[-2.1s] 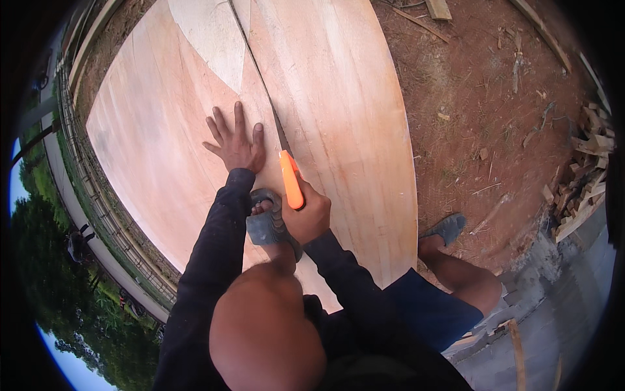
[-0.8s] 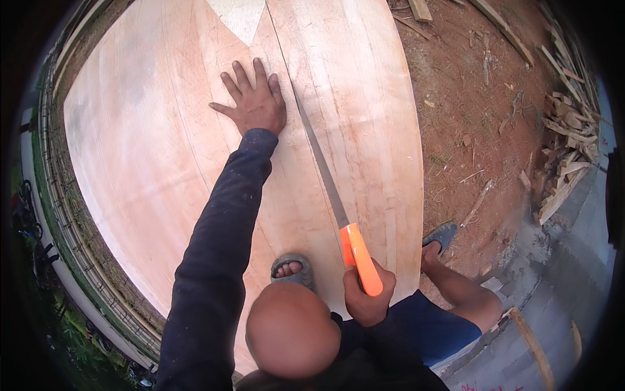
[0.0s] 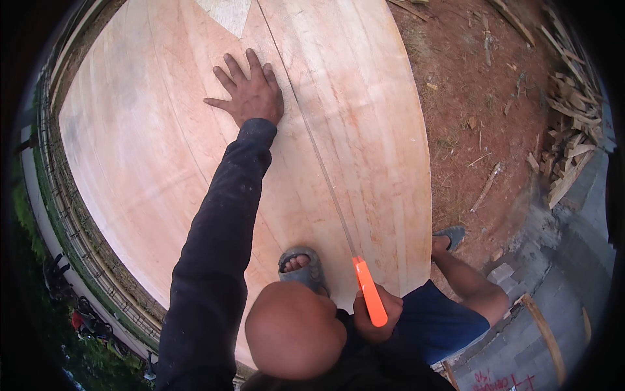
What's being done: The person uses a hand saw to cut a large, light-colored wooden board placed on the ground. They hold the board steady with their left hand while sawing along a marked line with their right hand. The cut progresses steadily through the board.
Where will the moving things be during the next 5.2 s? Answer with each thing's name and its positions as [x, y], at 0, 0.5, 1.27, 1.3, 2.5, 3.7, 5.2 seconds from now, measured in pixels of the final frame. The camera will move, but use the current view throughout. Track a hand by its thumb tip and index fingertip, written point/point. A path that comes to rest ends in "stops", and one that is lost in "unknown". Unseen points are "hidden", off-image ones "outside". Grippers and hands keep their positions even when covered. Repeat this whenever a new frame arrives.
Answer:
hand saw with orange handle: [357, 261] [316, 147] [364, 208] [361, 205] [356, 252] [358, 266] [304, 90]
right hand: [358, 284]/[359, 276] [325, 191]/[329, 192] [370, 251]/[370, 237] [368, 241]/[367, 227] [354, 277]/[355, 262] [360, 290]/[358, 276] [313, 146]/[318, 149]

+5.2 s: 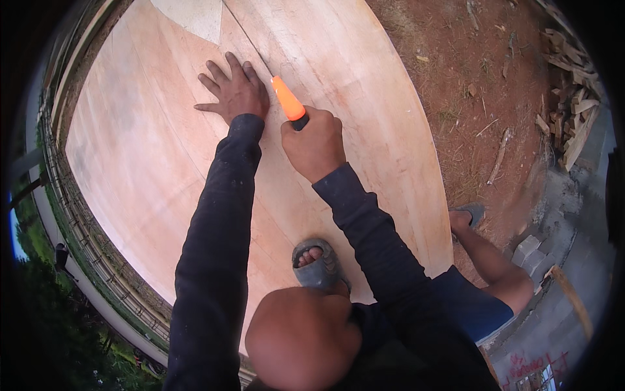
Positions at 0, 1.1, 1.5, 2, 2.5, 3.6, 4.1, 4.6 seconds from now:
hand saw with orange handle: [278, 84] [299, 119] [372, 263] [345, 233] [305, 149] [288, 98] [305, 134] [359, 244]
right hand: [298, 137]/[304, 139] [321, 177]/[322, 172] [376, 284]/[373, 271] [352, 261]/[351, 242] [322, 195]/[322, 185] [301, 140]/[309, 145] [324, 178]/[328, 183] [370, 276]/[367, 266]

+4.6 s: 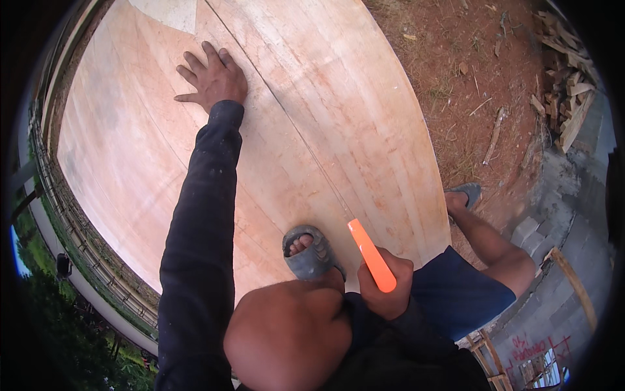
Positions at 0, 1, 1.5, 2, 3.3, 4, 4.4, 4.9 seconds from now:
hand saw with orange handle: [353, 225] [350, 216] [302, 133] [295, 105] [339, 177] [373, 259] [294, 115] [290, 102]
right hand: [365, 259]/[362, 248] [360, 252]/[358, 242] [318, 177]/[319, 169] [311, 154]/[314, 156] [348, 218]/[346, 209] [378, 284]/[379, 265] [310, 158]/[315, 159] [307, 142]/[314, 146]

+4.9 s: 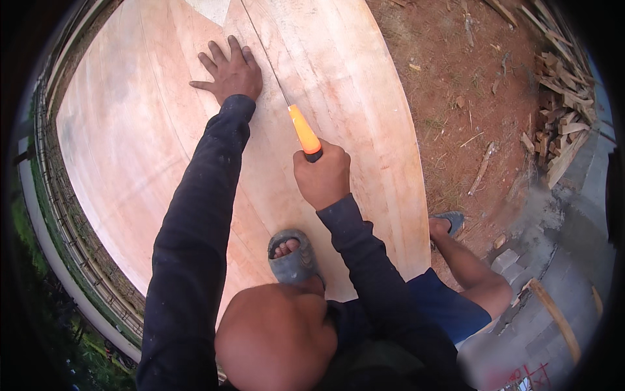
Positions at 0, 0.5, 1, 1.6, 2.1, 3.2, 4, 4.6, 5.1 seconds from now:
hand saw with orange handle: [294, 111] [317, 185] [355, 260] [347, 248] [360, 281] [358, 280] [315, 176] [315, 163] [341, 237]
right hand: [304, 151]/[310, 156] [327, 224]/[326, 217] [361, 288]/[359, 276] [355, 278]/[354, 264] [364, 307]/[364, 293] [362, 299]/[361, 284] [328, 219]/[329, 218] [327, 205]/[330, 208] [352, 270]/[351, 254]

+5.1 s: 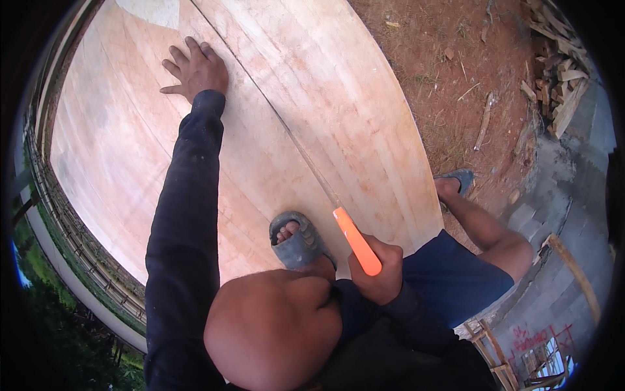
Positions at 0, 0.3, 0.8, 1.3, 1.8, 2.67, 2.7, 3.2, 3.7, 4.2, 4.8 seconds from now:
hand saw with orange handle: [339, 212] [318, 177] [286, 132] [288, 124] [303, 148] [362, 252] [367, 258] [356, 244] [320, 193] [290, 144] [298, 156]
right hand: [355, 247]/[352, 230] [337, 218]/[334, 200] [307, 177]/[310, 170] [309, 170]/[309, 163] [321, 189]/[321, 179] [365, 262]/[362, 252] [374, 277]/[371, 265] [367, 278]/[368, 255] [332, 232]/[335, 207] [305, 188]/[305, 171] [313, 195]/[314, 175]

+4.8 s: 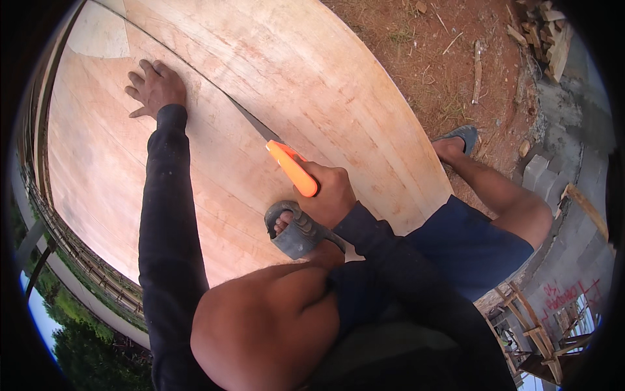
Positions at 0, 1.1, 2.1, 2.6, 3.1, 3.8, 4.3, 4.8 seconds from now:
hand saw with orange handle: [272, 146] [274, 147] [280, 129] [393, 248] [390, 254] [390, 258] [331, 199] [284, 147]
left hand: [158, 63]/[145, 60] [231, 142]/[205, 130] [233, 127]/[200, 121] unknown
right hand: [296, 183]/[295, 162] [300, 179]/[296, 161] [309, 159]/[314, 160] [405, 273]/[402, 267] [402, 282]/[400, 277] [400, 282]/[397, 274] [354, 234]/[349, 223] [315, 185]/[318, 183]

